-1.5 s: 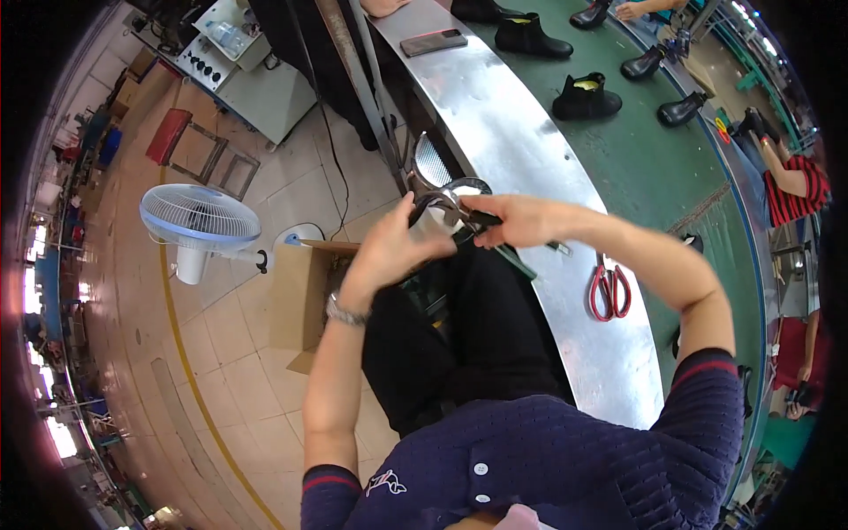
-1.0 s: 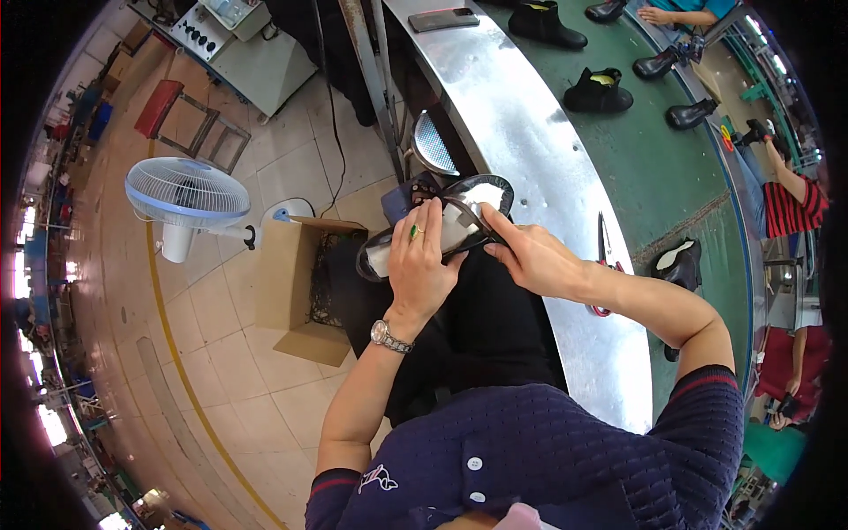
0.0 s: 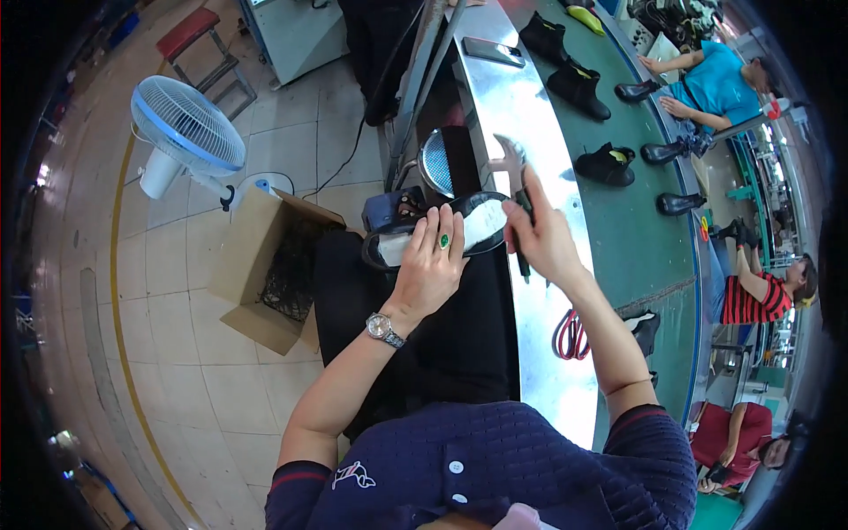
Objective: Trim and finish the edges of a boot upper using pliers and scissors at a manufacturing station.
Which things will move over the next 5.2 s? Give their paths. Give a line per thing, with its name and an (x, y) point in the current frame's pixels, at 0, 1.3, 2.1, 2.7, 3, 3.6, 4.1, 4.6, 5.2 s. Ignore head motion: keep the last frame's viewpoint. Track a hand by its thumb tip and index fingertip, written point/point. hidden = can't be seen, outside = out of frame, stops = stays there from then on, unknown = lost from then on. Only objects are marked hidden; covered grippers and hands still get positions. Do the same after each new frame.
black ankle boot with white insole: (444, 231) (439, 230) (431, 232) (382, 305) (390, 305) (419, 310) (405, 309) (403, 326) (399, 308)
green-handled lasting pliers: (519, 196) (453, 222) (419, 224) (454, 290) (398, 309) (427, 325) (384, 253) (387, 272) (395, 295)
left hand: (457, 261)/(457, 216) (426, 255)/(425, 219) (412, 269)/(374, 198) (375, 314)/(348, 289) (365, 316)/(362, 311) (393, 291)/(400, 270) (395, 291)/(383, 254) (398, 307)/(386, 266) (364, 316)/(381, 288)
right hand: (500, 221)/(504, 178) (470, 243)/(459, 190) (435, 249)/(428, 201) (460, 312)/(440, 266) (434, 333)/(389, 290) (451, 343)/(412, 307) (420, 266)/(371, 228) (421, 295)/(373, 252) (426, 313)/(383, 275)

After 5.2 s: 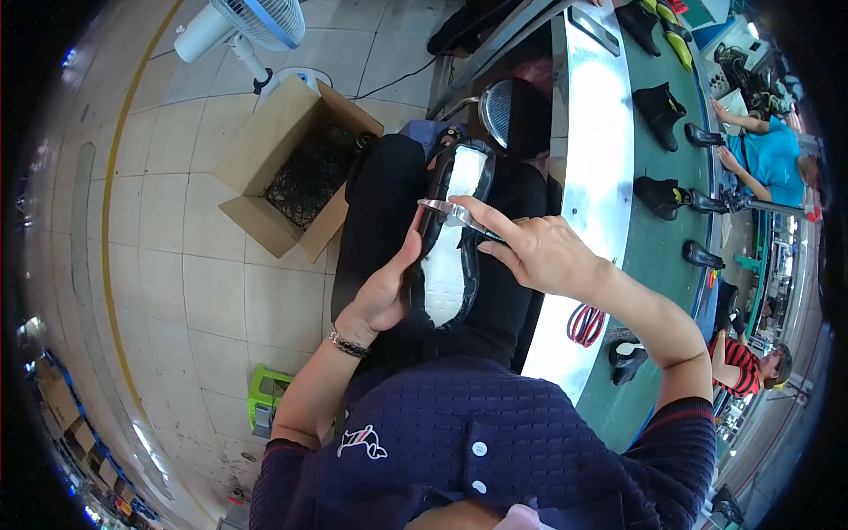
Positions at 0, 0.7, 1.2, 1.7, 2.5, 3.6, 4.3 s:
black ankle boot with white insole: (453, 236) (459, 229) (459, 226) (457, 225) (436, 242) (453, 278) (449, 288)
green-handled lasting pliers: (464, 220) (446, 243) (431, 282) (439, 279) (469, 162) (506, 328) (549, 306)
left hand: (419, 233)/(434, 209) (458, 299)/(434, 210) (456, 304)/(446, 235) (458, 306)/(432, 223) (469, 238)/(452, 195) (500, 258)/(475, 238) (455, 201)/(483, 250)
right hand: (488, 249)/(461, 193) (478, 277)/(448, 215) (495, 291)/(430, 253) (488, 293)/(441, 252) (495, 196)/(481, 136) (494, 337)/(513, 360) (546, 291)/(546, 307)

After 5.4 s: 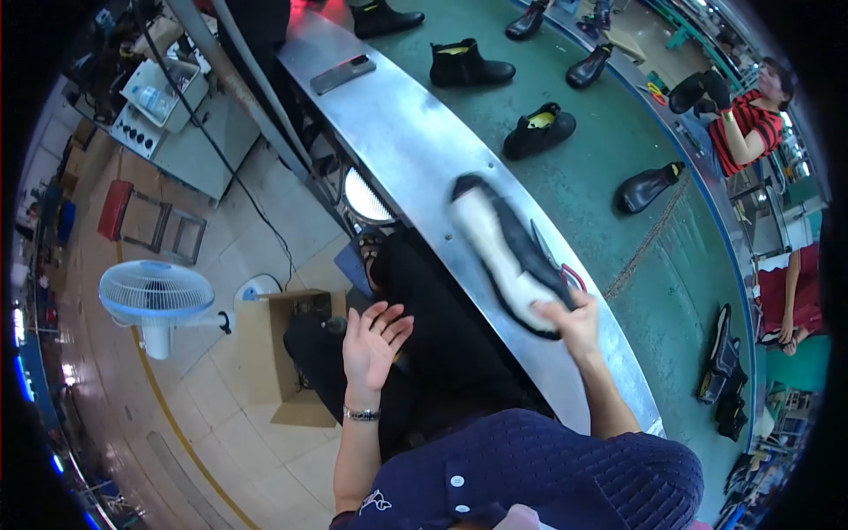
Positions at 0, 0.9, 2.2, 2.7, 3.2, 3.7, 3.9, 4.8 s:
black ankle boot with white insole: (510, 258) (619, 193) stops
black ankle boot with white insole: (539, 131) (538, 142) (348, 379) (354, 364) (356, 361) (359, 359) (369, 356) (360, 358)
green-handled lasting pliers: hidden (525, 279) (497, 278) (348, 330) (334, 326) (339, 324) (333, 319) (277, 310)
black zip tie: hidden hidden (326, 373) (338, 343) (348, 339) (346, 342) (353, 339) (340, 341)
left hand: (349, 311)/(381, 305) (361, 343)/(375, 339) (336, 368)/(333, 352) (319, 326)/(298, 315) (301, 326)/(296, 316) (302, 332)/(297, 316) (316, 341)/(307, 319) (306, 338)/(299, 325)
right hand: (535, 305)/(537, 290) (547, 119)/(554, 130) (497, 276)/(493, 265) (382, 350)/(360, 301) (349, 335)/(337, 293) (365, 336)/(338, 292) (372, 326)/(333, 290) (324, 323)/(267, 283)

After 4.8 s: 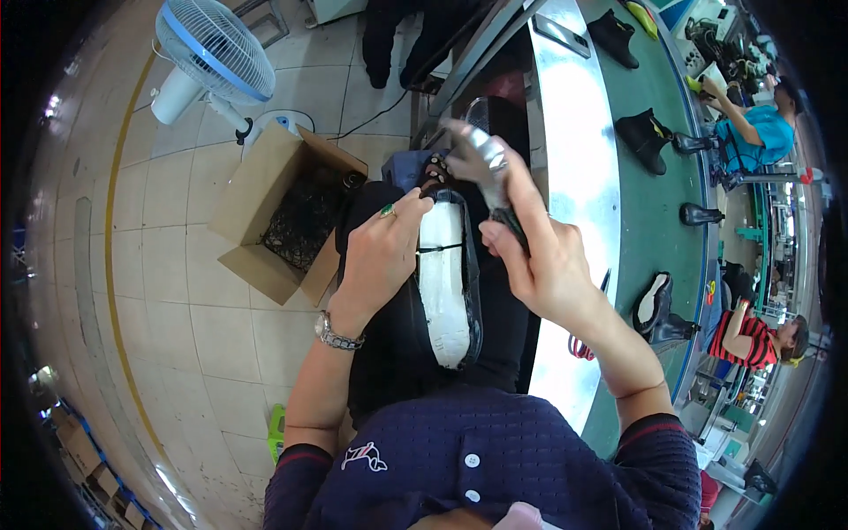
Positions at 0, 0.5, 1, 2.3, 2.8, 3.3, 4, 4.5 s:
black ankle boot with white insole: (445, 278) (438, 288) (554, 314) (438, 282) (431, 275) (418, 276) (418, 276) (455, 260)
green-handled lasting pliers: (490, 185) (439, 202) (572, 253) (565, 265) stops
red-handled scissors: (586, 334) (586, 334) (586, 334) (503, 334) (501, 321) (580, 335) (569, 334) (569, 334)
black zip tie: (439, 248) (433, 246) (543, 279) (430, 251) (464, 261) (451, 268) hidden hidden
left hand: (416, 220)/(425, 204) (413, 209)/(408, 182) outside (441, 281)/(375, 228) (421, 252)/(414, 220) (376, 222)/(368, 221) (334, 249)/(311, 220) (456, 337)/(432, 252)
right hand: (490, 231)/(500, 151) (467, 249)/(464, 181) (546, 273)/(576, 250) (519, 333)/(483, 372) (488, 336)/(474, 345) (566, 338)/(579, 336) (576, 306)/(584, 297) (476, 311)/(499, 248)

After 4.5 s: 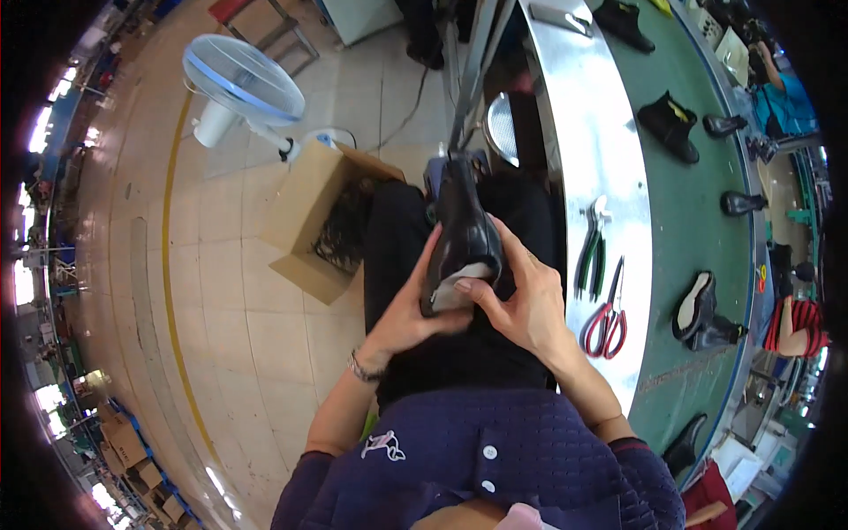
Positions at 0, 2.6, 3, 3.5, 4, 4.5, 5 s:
black ankle boot with white insole: (461, 238) hidden hidden hidden hidden (429, 201) (482, 229)
left hand: (463, 312)/(437, 231) (421, 105)/(426, 125) (413, 86)/(428, 97) (418, 114)/(446, 117) (415, 168)/(442, 170) (403, 134)/(413, 144) (469, 169)/(459, 147)
right hand: (473, 282)/(490, 218) (623, 307)/(622, 292) (639, 350)/(638, 344) (808, 257)/(810, 246) (649, 285)/(661, 271) (587, 270)/(596, 259) (596, 267)/(613, 257)

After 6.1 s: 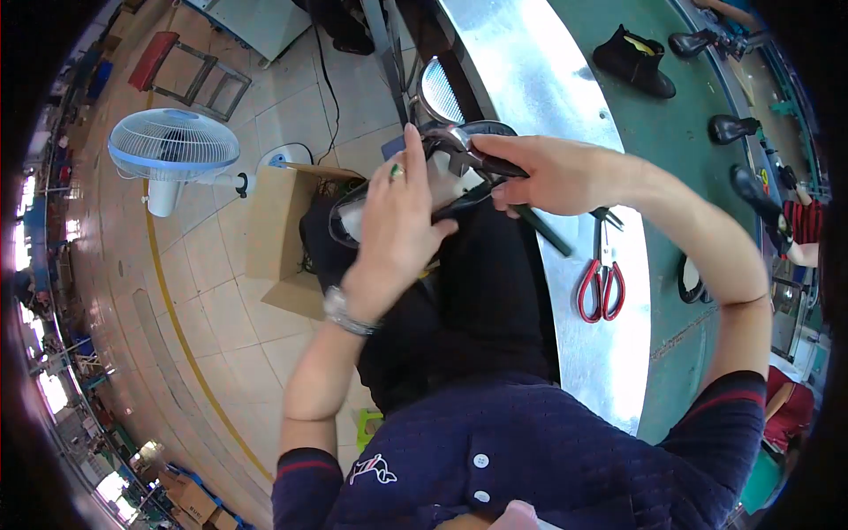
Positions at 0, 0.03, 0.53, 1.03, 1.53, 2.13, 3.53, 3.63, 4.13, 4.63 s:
black ankle boot with white insole: (431, 185) (426, 187) (428, 188) (420, 183) (415, 182) (421, 177) (412, 181) (411, 180) (404, 184) (423, 232)
green-handled lasting pliers: (490, 166) (488, 169) (475, 185) (501, 107) (484, 138) (466, 148) (417, 160) (415, 157) (382, 170) (471, 202)
left hand: (447, 203)/(412, 131) (448, 211)/(412, 136) (446, 216)/(430, 157) (447, 205)/(429, 159) (449, 202)/(427, 154) (432, 192)/(409, 149) (415, 213)/(401, 182) (415, 212)/(399, 180) (396, 235)/(356, 186) (401, 293)/(329, 221)
right hand: (493, 196)/(470, 144) (490, 202)/(470, 152) (523, 214)/(494, 165) (493, 140)/(489, 79) (492, 160)/(478, 102) (487, 181)/(471, 131) (443, 195)/(411, 129) (436, 200)/(407, 135) (415, 212)/(385, 147) (483, 228)/(469, 180)

